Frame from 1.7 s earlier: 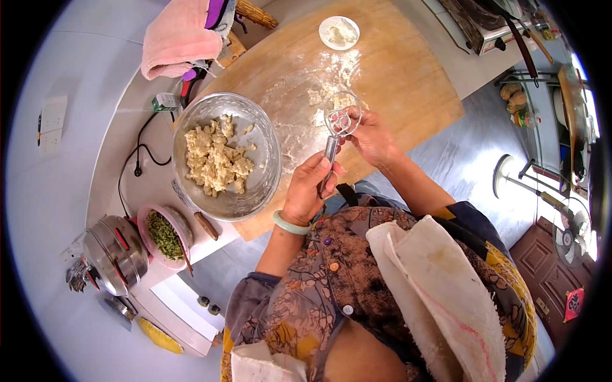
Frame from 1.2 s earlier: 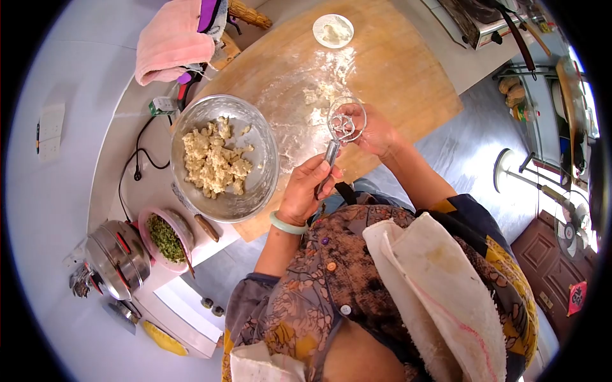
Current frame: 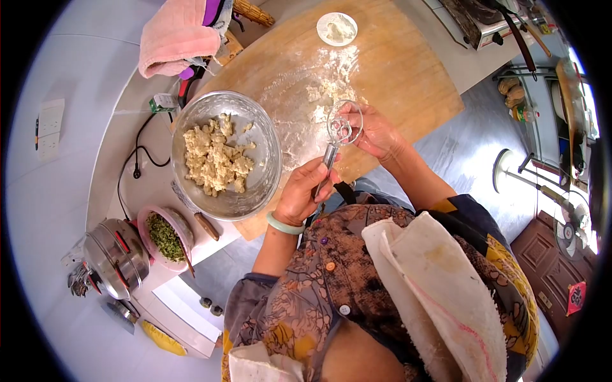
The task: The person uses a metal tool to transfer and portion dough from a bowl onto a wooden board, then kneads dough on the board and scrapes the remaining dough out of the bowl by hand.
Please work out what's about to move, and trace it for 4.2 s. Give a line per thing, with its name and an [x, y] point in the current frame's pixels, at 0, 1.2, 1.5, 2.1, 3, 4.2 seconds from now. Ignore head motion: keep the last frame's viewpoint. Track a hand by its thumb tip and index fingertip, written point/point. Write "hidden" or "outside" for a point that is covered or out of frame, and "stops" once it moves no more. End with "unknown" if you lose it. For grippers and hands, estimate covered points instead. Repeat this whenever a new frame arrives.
metal dough whisk: [334, 145] [289, 142] [290, 147] [295, 144] [324, 137] [315, 128]
left hand: [323, 166]/[337, 157] [292, 162]/[290, 149] [295, 168]/[293, 155] [297, 166]/[295, 152] [320, 160]/[324, 153] [312, 151]/[311, 138]
right hand: [348, 117]/[342, 113] [337, 129]/[342, 137] [333, 143]/[322, 136] [333, 136]/[337, 134] [322, 128]/[323, 129] [337, 117]/[337, 118]

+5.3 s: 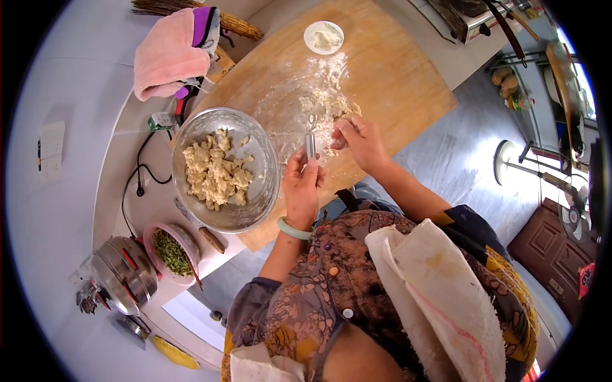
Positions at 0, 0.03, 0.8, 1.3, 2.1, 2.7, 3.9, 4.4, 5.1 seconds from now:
metal dough whisk: [310, 137] [311, 136] [385, 96] [387, 100] [343, 125] [320, 144] [327, 132] [332, 140] [375, 85]
left hand: [313, 160]/[309, 149] [315, 160]/[310, 148] [300, 171]/[305, 171] [313, 171]/[317, 169] [303, 123]/[318, 116] [315, 133]/[319, 132] [309, 125]/[311, 125] [323, 120]/[330, 131] [316, 139]/[322, 147]
right hand: [338, 124]/[335, 126] [337, 127]/[334, 130] [382, 112]/[377, 107] [387, 115]/[392, 123] [351, 146]/[357, 151] [329, 162]/[332, 155] [341, 151]/[350, 148] [345, 158]/[349, 159] [381, 101]/[384, 102]

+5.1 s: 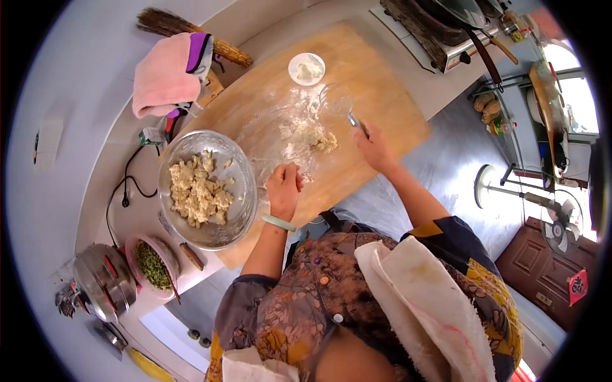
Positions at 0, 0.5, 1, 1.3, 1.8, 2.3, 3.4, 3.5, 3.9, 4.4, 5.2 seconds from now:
metal dough whisk: [350, 116] [360, 66] stops
small lump of dough scraps: [315, 138] [315, 138] [315, 138] [315, 138] [299, 135] [300, 152] [315, 137] [314, 145] [299, 168] [312, 150] [318, 136]
left hand: [293, 164]/[299, 172] [290, 181]/[287, 168] [298, 190]/[279, 171] [298, 168]/[283, 147] [296, 147]/[281, 126] [295, 158]/[296, 147] [298, 171]/[293, 158] [296, 172]/[294, 159] [293, 173]/[290, 159] [271, 200]/[265, 184] [220, 233]/[215, 228]
right hand: [355, 130]/[359, 131] [371, 74]/[375, 72] [340, 142]/[342, 125] [335, 145]/[339, 123] [311, 151]/[297, 117] [305, 156]/[302, 146] [315, 150]/[312, 125] [314, 163]/[311, 132] [303, 177]/[293, 161] [302, 145]/[299, 135] [241, 186]/[233, 174]

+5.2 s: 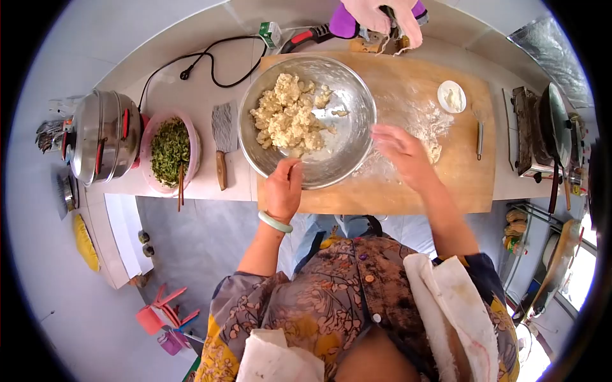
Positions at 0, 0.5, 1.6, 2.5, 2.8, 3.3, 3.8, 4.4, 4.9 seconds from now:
large steel mixing bowl: [307, 121] [307, 120] [310, 118] [309, 112] [319, 116] stops
large shaggy dough mass: [289, 117] [291, 115] [269, 128] [276, 118] [291, 128] [298, 139] [314, 138] [317, 134] [384, 122]
left hand: [301, 170]/[299, 162] [246, 141]/[229, 129] [250, 131]/[250, 120] [249, 126]/[250, 114] [258, 129]/[259, 120] [255, 120]/[255, 107] [258, 128]/[242, 113] [287, 120]/[306, 120] [358, 135]/[345, 100]
right hand: [380, 145]/[375, 129] [313, 79]/[323, 77] [265, 143]/[262, 123] [267, 103]/[277, 86] [262, 96]/[282, 98] [302, 154]/[302, 138] [332, 159]/[334, 142] [329, 125]/[333, 124] [412, 130]/[403, 118]

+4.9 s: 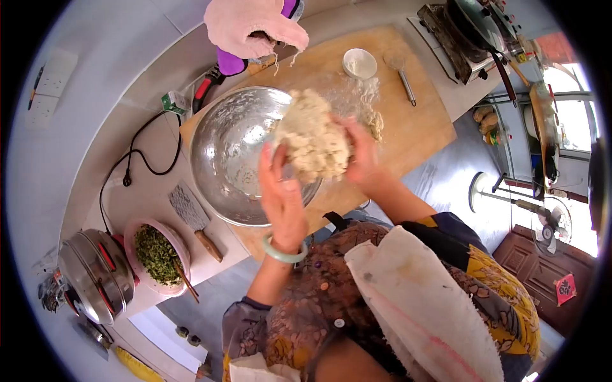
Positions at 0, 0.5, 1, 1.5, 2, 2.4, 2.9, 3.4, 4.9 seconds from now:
large shaggy dough mass: [312, 137] [352, 127] [343, 127] stops
left hand: [294, 175]/[266, 145] [359, 142]/[331, 126] [319, 176]/[308, 156] [263, 224]/[277, 226] [275, 212]/[285, 207] stops
right hand: [342, 125]/[328, 117] [373, 119]/[370, 108] [360, 116]/[351, 104] [272, 130]/[274, 127] [262, 196]/[259, 187] [258, 175]/[258, 172] [285, 167]/[283, 161] [231, 147]/[235, 143] [223, 153]/[226, 149]

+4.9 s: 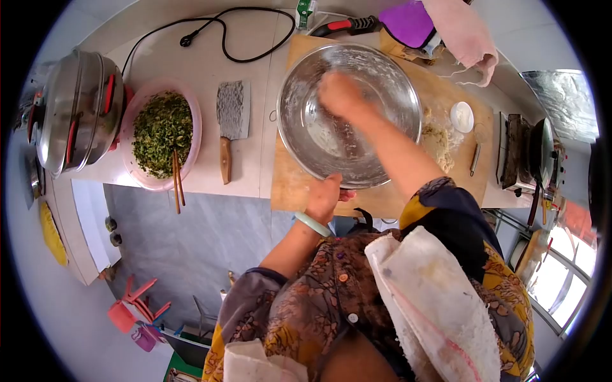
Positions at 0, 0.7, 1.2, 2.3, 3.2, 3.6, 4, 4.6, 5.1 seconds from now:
large steel mixing bowl: [349, 116] [349, 115] [349, 115] [319, 109] [345, 148] [348, 150] [350, 146] stops
left hand: [340, 176]/[346, 180] [337, 174]/[343, 176] [334, 172]/[340, 175] [323, 188]/[323, 182] [346, 218]/[350, 215] [344, 213]/[350, 212] [338, 202]/[345, 209] [304, 183]/[292, 165] [295, 171]/[287, 148]
right hand: [325, 89]/[327, 88] [306, 107]/[307, 105] [303, 124]/[304, 123] [457, 162]/[461, 147] [465, 112]/[464, 108] [482, 113]/[476, 109] [408, 135]/[402, 132] [337, 156]/[330, 146] [328, 187]/[318, 169]

